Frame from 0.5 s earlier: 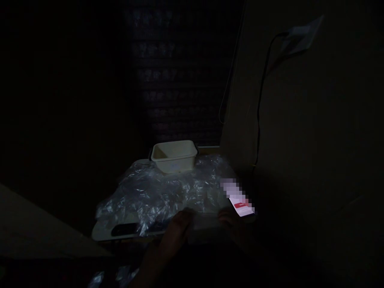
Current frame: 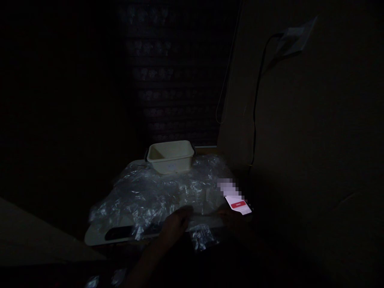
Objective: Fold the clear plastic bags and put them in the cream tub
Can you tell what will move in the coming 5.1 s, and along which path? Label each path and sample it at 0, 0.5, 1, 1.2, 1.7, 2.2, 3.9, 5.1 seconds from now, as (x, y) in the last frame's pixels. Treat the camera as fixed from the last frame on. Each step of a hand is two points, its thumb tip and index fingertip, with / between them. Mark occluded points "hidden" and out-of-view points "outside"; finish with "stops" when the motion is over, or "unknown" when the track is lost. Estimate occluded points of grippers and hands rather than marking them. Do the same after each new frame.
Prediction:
clear plastic bag: (205, 226) (204, 214) (201, 213) (201, 210) (203, 209) (203, 209) (200, 211) (200, 214)
left hand: (187, 221)/(194, 213) (188, 215)/(191, 214) (186, 214)/(188, 204) (186, 213)/(186, 205) (202, 218)/(202, 204) (204, 224)/(197, 204) (187, 200)/(190, 207) (188, 210)/(190, 204)
right hand: (223, 216)/(217, 215) (218, 208)/(217, 216) (216, 205)/(214, 209) (217, 207)/(214, 209) (211, 216)/(203, 203) (211, 219)/(211, 204) unknown

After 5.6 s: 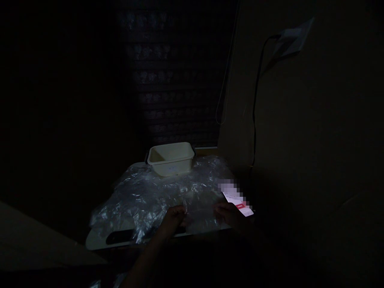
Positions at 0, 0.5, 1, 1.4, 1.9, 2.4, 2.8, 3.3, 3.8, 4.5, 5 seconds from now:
clear plastic bag: (200, 214) (203, 215) (201, 214) (200, 216) (204, 215) (201, 215) (202, 215) (206, 215) (203, 222) (201, 228) (200, 227)
left hand: (188, 212)/(189, 217) (189, 210)/(194, 207) (199, 226)/(200, 209) (200, 227)/(198, 210) (201, 226)/(198, 209) (200, 227)/(199, 210) (201, 226)/(198, 209) (201, 225)/(197, 209) (195, 237)/(194, 218) (197, 221)/(203, 222) (194, 219)/(196, 224)
right hand: (216, 209)/(214, 211) (220, 204)/(215, 198) (194, 225)/(192, 207) (199, 227)/(199, 208) (212, 219)/(212, 204) (195, 225)/(193, 208) (206, 223)/(204, 206) (220, 221)/(216, 211) (206, 238)/(200, 242) (210, 229)/(208, 224) (207, 222)/(204, 221)

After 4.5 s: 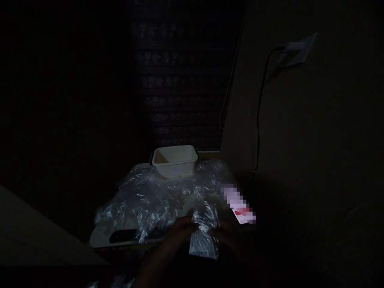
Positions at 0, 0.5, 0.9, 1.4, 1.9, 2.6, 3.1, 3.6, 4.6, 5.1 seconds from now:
clear plastic bag: (204, 230) (203, 229) (204, 229) (206, 215) (202, 219) (203, 216) (205, 214) (201, 214) (200, 212) (197, 211)
left hand: (200, 223)/(205, 225) (197, 221)/(199, 226) (193, 223)/(197, 226) (200, 220)/(200, 204) (206, 227)/(203, 211) (205, 226)/(202, 211) (203, 223)/(201, 208) (193, 217)/(190, 205) (195, 206)/(194, 206) (192, 198)/(190, 201)
right hand: (213, 232)/(210, 227) (210, 225)/(206, 224) (216, 222)/(211, 220) (217, 211)/(212, 202) (203, 228)/(198, 210) (208, 222)/(205, 207) (210, 205)/(204, 204) (206, 207)/(204, 210) (200, 210)/(200, 212) (198, 209)/(201, 211)

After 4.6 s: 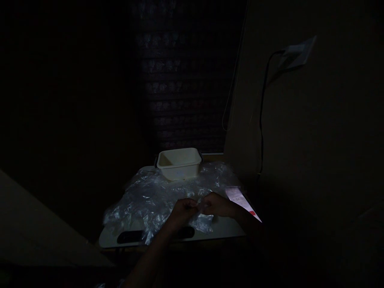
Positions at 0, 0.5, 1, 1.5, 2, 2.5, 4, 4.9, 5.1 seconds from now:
clear plastic bag: (204, 214) (201, 213) (196, 197) (190, 157) (176, 170) (176, 176) hidden hidden hidden
left hand: (199, 208)/(198, 208) (196, 200)/(195, 203) (184, 189)/(184, 191) (160, 162)/(159, 159) (161, 177)/(156, 164) (161, 177)/(155, 163) (185, 194)/(189, 186) (189, 175)/(191, 176) (188, 165)/(190, 166)
right hand: (204, 212)/(205, 214) (202, 211)/(205, 213) (201, 193)/(203, 197) (192, 153)/(192, 154) (178, 163)/(173, 163) (173, 174)/(170, 172) (207, 183)/(205, 186) unknown

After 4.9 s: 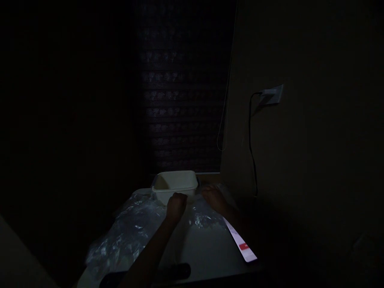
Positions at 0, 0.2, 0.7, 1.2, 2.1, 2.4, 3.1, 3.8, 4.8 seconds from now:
clear plastic bag: (195, 211) (196, 209) (198, 207) (197, 209) (201, 205) (207, 213) (213, 240) (215, 238) (203, 241)
left hand: (185, 199)/(188, 200) (185, 189)/(187, 190) (185, 186)/(188, 184) (180, 186)/(181, 186) (186, 187)/(187, 187) (187, 198)/(189, 197) (196, 248)/(200, 235) (216, 261)/(217, 248) (186, 243)/(185, 243)

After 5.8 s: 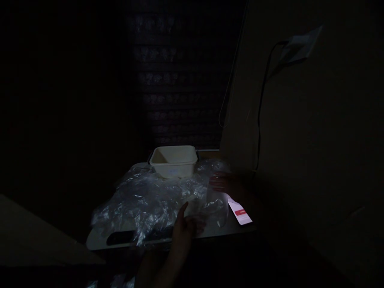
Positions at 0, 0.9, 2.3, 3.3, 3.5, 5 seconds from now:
clear plastic bag: (209, 208) (208, 212) (202, 228) (201, 232) (201, 233) (211, 223)
left hand: (194, 216)/(186, 204) (196, 238)/(191, 217) (188, 244)/(195, 256) (193, 255)/(194, 255) (193, 256)/(196, 260) (198, 233)/(201, 218)
right hand: (220, 177)/(215, 175) (220, 187)/(218, 179) (197, 220)/(194, 207) (197, 225)/(194, 218) (198, 222)/(193, 217) (226, 211)/(221, 208)

